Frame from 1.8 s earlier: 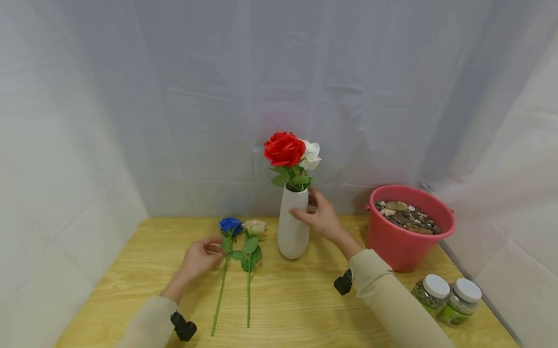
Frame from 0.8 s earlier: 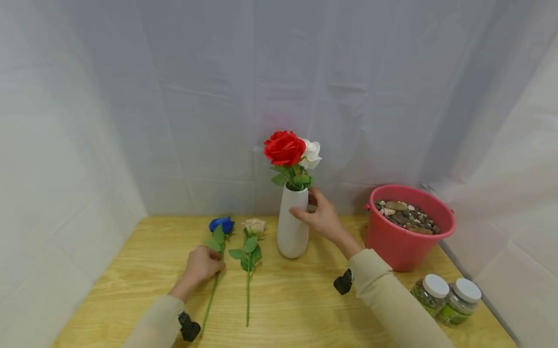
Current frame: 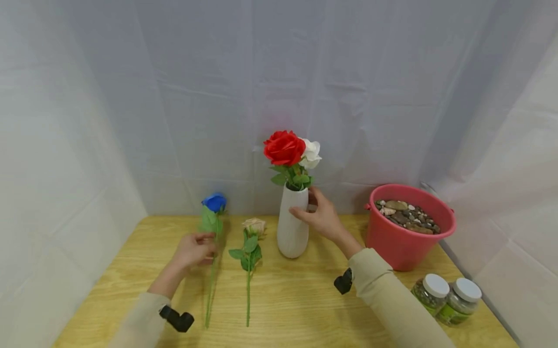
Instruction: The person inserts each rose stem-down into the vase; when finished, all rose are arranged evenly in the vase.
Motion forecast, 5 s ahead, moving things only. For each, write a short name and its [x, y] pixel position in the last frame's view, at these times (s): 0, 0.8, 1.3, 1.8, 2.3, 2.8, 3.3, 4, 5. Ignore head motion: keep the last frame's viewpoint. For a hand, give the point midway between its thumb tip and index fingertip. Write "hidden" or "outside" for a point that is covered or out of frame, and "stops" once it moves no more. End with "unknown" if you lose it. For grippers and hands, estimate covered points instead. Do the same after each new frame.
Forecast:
blue rose: [214, 239] [193, 183] [182, 165] [184, 149] [196, 143] [216, 141] [248, 147] [269, 164] [269, 171]
left hand: [211, 239] [203, 192] [204, 171] [208, 155] [219, 151] [238, 153] [262, 167] [275, 181] [272, 181]

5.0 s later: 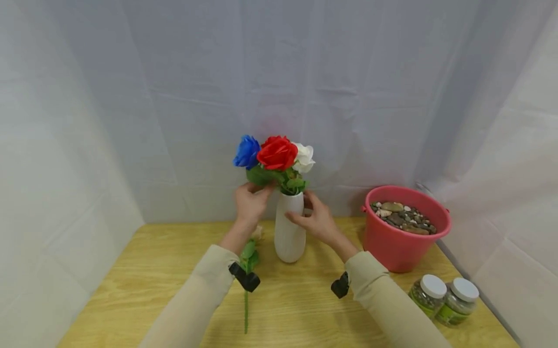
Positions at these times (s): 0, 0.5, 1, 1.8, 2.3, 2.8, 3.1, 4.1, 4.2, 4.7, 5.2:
peach rose: [248, 263] [248, 263] [248, 263] [248, 263] [248, 263] [248, 263] [249, 263] [243, 260] [242, 257] [238, 238] [238, 221]
left hand: [267, 185] [274, 192] [274, 193] [252, 216] [239, 242] [239, 257] [241, 259] [236, 257] [236, 253] [229, 236] [233, 223]

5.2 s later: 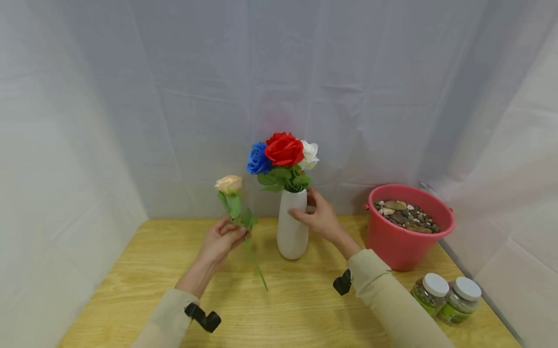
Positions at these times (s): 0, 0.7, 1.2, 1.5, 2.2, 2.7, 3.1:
peach rose: [241, 218] [208, 177] [203, 163] [208, 161] [234, 163] [247, 165] [256, 165]
left hand: [235, 220] [219, 187] [215, 168] [221, 163] [244, 172] [257, 175] [263, 176]

